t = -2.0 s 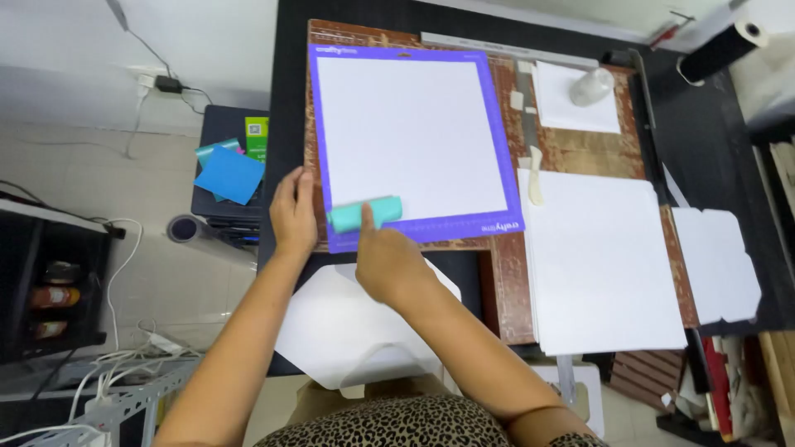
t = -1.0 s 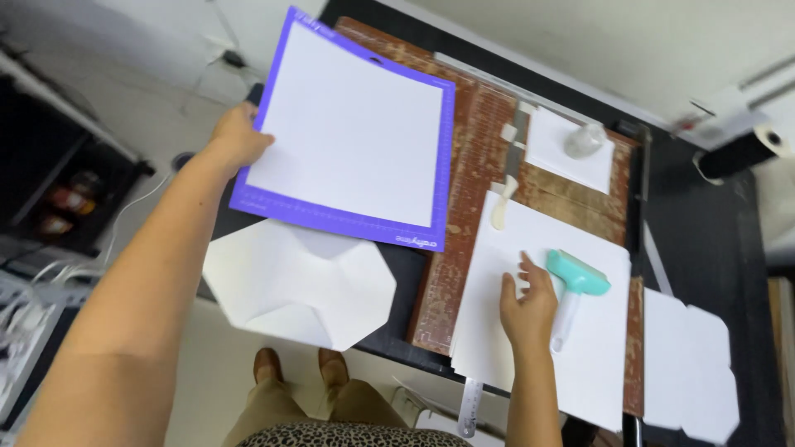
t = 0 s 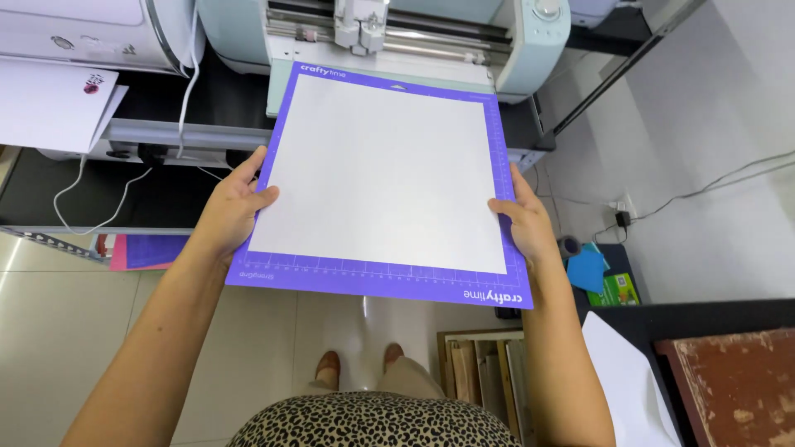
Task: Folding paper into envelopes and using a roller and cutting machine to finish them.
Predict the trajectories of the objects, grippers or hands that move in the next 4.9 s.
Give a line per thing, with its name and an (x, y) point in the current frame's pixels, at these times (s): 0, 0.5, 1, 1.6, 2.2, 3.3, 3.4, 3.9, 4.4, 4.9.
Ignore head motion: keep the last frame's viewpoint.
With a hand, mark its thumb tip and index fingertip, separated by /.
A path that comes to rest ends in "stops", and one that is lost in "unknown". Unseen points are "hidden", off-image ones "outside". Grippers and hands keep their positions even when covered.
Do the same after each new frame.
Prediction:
purple cutting mat with white sheet: (385, 176) (376, 175) (364, 175) (359, 177) (353, 170) stops
left hand: (275, 190)/(264, 148) (268, 185)/(258, 148) (280, 186)/(267, 144) (277, 180)/(263, 139) (227, 238)/(229, 239) (240, 351)/(244, 350) stops
right hand: (488, 202)/(508, 158) (487, 198)/(499, 161) (515, 135)/(524, 94) (508, 110)/(530, 42) (512, 110)/(544, 45) (508, 113)/(537, 42) stops

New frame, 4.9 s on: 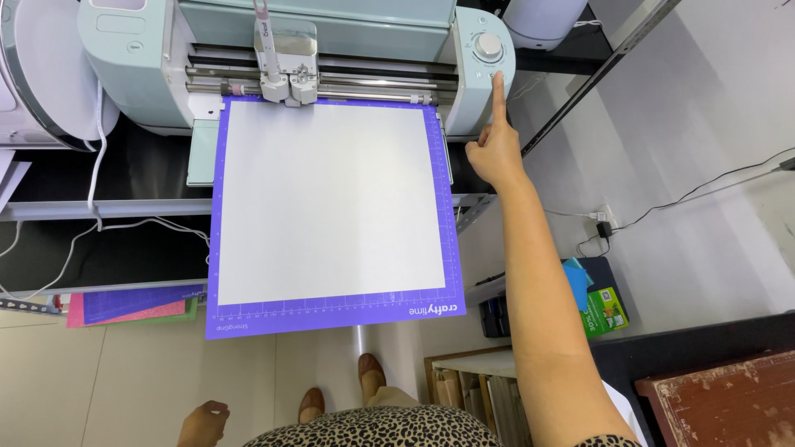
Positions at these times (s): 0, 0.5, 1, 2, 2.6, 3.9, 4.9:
white paper envelope: (622, 410) (622, 410) (622, 410) (622, 410) (622, 410) outside outside
left hand: (223, 410)/(227, 409) (223, 410)/(229, 408) (226, 411)/(231, 408) (234, 415)/(236, 415) (437, 349)/(434, 341) outside outside
right hand: (474, 147)/(503, 74) (475, 146)/(505, 75) (477, 146)/(507, 75) (485, 277)/(505, 227) outside outside outside

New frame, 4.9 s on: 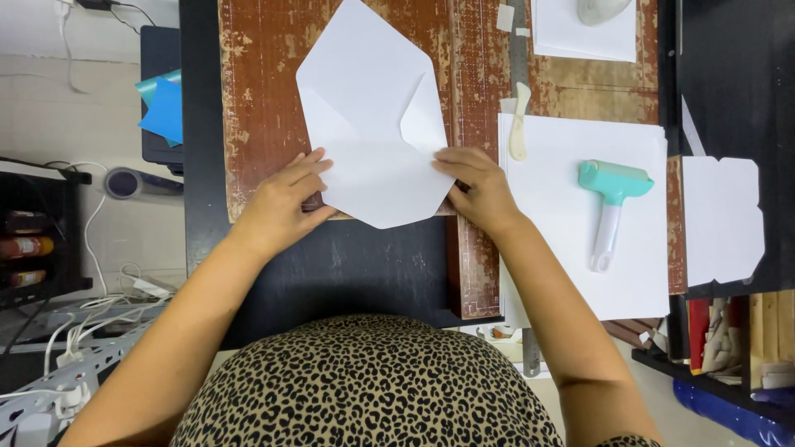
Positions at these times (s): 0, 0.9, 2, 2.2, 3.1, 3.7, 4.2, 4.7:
white paper envelope: (375, 130) (375, 105) (363, 96) (365, 89) (392, 111) (390, 142) (388, 133) (363, 177)
left hand: (336, 209)/(325, 191) (343, 174)/(320, 184) (390, 142)/(405, 75) (401, 136)/(409, 96) (360, 136)/(373, 91) (355, 139)/(336, 79) (330, 123)/(336, 160) (351, 151)/(341, 137)
right hand: (437, 176)/(434, 166) (435, 149)/(447, 151) (417, 130)/(436, 85) (418, 129)/(430, 101) (453, 119)/(465, 99) (474, 129)/(485, 111) (445, 141)/(472, 101) (349, 167)/(356, 120)

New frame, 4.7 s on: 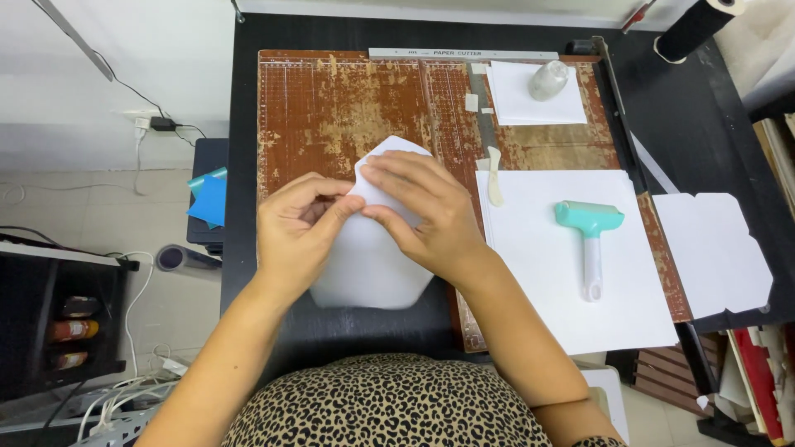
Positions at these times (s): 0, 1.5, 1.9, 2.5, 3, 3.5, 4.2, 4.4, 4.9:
white paper envelope: (376, 236) (390, 227) (430, 227) (433, 239) (405, 171) (363, 173) (353, 174) stops
left hand: (362, 198)/(355, 190) (321, 176)/(321, 179) (415, 213)/(414, 190) (416, 207)/(414, 197) (360, 174)/(365, 170) (382, 227)/(388, 219) (415, 224)/(417, 186) (411, 225)/(419, 194) (410, 224)/(418, 195)
right hand: (360, 207)/(363, 174) (434, 231)/(437, 205) (443, 229)/(444, 204) (469, 205)/(477, 188) (473, 180)/(484, 165) (398, 218)/(392, 189) (419, 202)/(414, 172) (417, 208)/(414, 171) (415, 210)/(414, 172)

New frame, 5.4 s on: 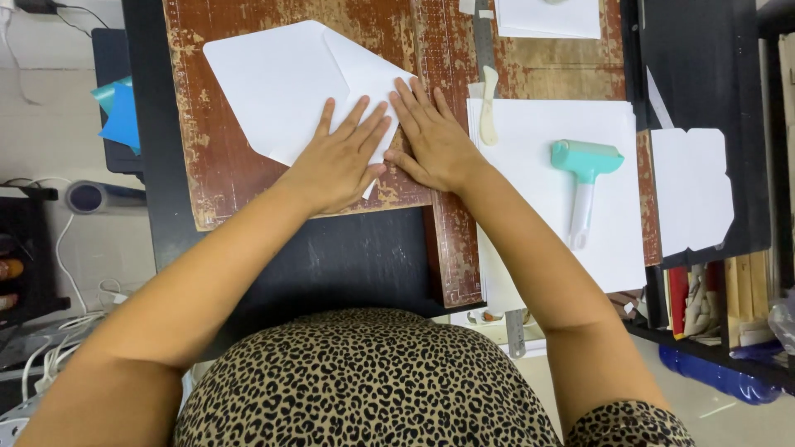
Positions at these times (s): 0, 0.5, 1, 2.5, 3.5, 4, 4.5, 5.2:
white paper envelope: (307, 97) (309, 104) (297, 107) (292, 106) (328, 140) (351, 183) (344, 197) (359, 256)
cream plastic folding spatula: (487, 106) (487, 106) (492, 92) (400, 181) (504, 201) stops
left hand: (389, 167)/(389, 118) (374, 157)/(386, 121) (388, 134)/(373, 91) (379, 115)/(357, 63) (316, 193)/(280, 136) (273, 195)/(275, 199) (331, 220)/(266, 193) (398, 248)/(374, 196)
right hand: (384, 152)/(389, 92) (358, 251)/(361, 180) (487, 115)/(495, 82) (409, 198)/(405, 160) (356, 215)/(339, 173) (413, 205)/(464, 108) (387, 198)/(390, 189) (398, 205)/(413, 189)

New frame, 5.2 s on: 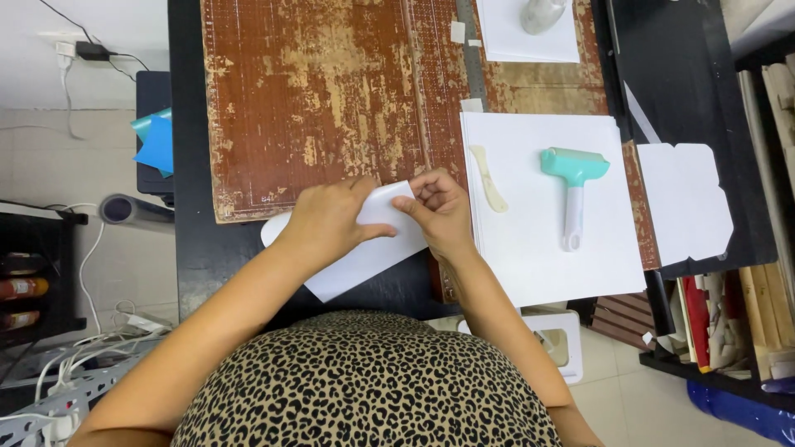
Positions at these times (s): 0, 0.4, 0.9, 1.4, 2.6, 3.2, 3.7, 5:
white paper envelope: (360, 246) (365, 254) (353, 267) (381, 194) (364, 221) (366, 239) (365, 196) (380, 210)
left hand: (396, 237)/(374, 191) (396, 238)/(377, 215) (394, 257)/(376, 239) (329, 188)/(290, 143) (339, 172)/(337, 164) (332, 171)/(329, 164) (311, 143)/(299, 134) (394, 177)/(394, 143)
right hand: (396, 198)/(410, 184) (392, 209)/(394, 184) (389, 217)/(386, 201) (452, 163)/(458, 151) (341, 172)/(333, 154) (339, 183)/(331, 165) (404, 209)/(402, 181) (407, 156)/(415, 132)

